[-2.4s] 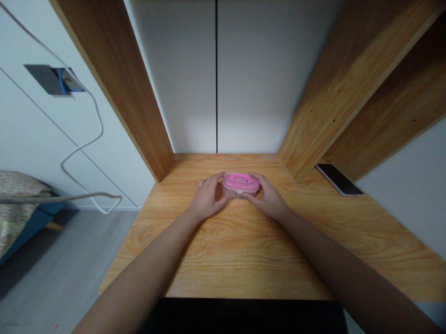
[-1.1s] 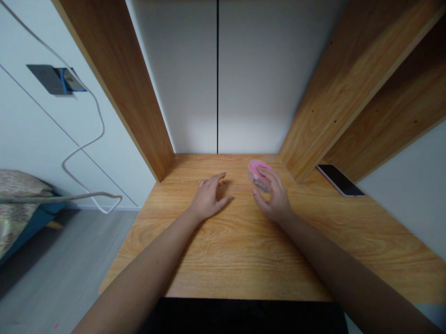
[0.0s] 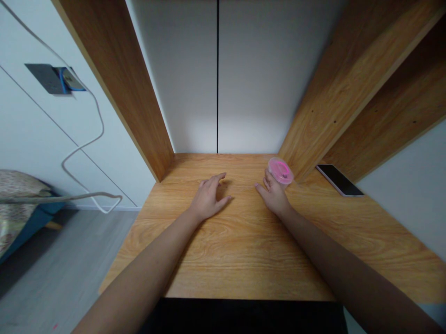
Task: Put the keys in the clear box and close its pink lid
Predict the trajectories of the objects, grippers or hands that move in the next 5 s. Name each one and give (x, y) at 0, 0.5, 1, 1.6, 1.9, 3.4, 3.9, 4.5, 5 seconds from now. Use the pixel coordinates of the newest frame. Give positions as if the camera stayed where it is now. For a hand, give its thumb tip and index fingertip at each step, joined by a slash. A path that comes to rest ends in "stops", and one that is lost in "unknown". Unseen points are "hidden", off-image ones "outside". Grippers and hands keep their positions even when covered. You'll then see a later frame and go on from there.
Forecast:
clear oval plastic box: (279, 174) (286, 175) (293, 176) (300, 175) (293, 172) hidden (238, 196) stops
pink oval lid: (280, 171) (287, 172) (294, 172) (301, 173) (294, 168) hidden (238, 191) stops
left hand: (231, 197)/(227, 176) (230, 197)/(226, 175) (230, 197)/(227, 176) (226, 198)/(226, 192) (227, 198)/(227, 192) (226, 198)/(226, 191) (235, 206)/(229, 178) stops

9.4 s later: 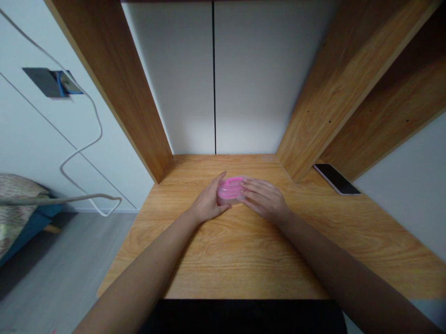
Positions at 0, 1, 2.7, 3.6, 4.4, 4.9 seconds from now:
clear oval plastic box: (231, 193) (234, 191) (223, 180) stops
pink oval lid: (231, 188) (235, 188) (264, 176) (260, 176) (263, 172) hidden
left hand: (231, 207)/(225, 173) (228, 204)/(214, 169) (220, 194)/(209, 169) stops
right hand: (245, 202)/(239, 195) (243, 197)/(243, 173) (267, 178)/(276, 166) (269, 181)/(269, 170) (275, 176)/(274, 170) unknown

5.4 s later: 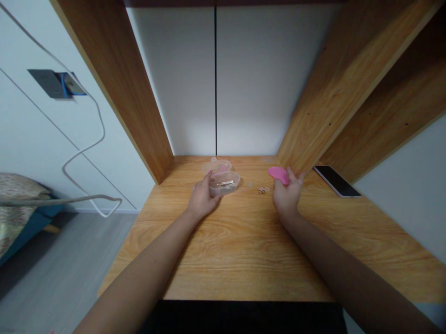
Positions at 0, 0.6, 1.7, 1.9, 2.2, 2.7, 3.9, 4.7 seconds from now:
clear oval plastic box: (224, 181) (232, 185) (241, 190) (243, 191) (244, 190) (245, 190) (230, 178) (228, 182)
bunch of metal keys: (226, 185) (232, 188) (241, 197) (243, 201) (242, 207) stops
left hand: (221, 196)/(212, 171) (222, 196)/(219, 168) (225, 195)/(235, 187) (227, 196)/(236, 191) (227, 198)/(237, 193) (226, 196)/(236, 190) (225, 193)/(218, 177) (221, 195)/(216, 180)

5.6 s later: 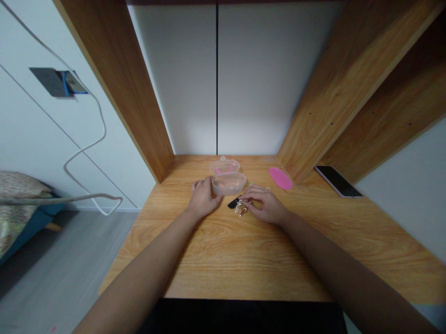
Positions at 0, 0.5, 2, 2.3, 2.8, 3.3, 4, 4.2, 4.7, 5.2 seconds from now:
right hand: (244, 204)/(238, 202) (246, 211)/(242, 214) (250, 212)/(243, 210) (248, 213)/(243, 211) (248, 214)/(242, 213) (248, 213)/(242, 213) (246, 213)/(242, 212) stops

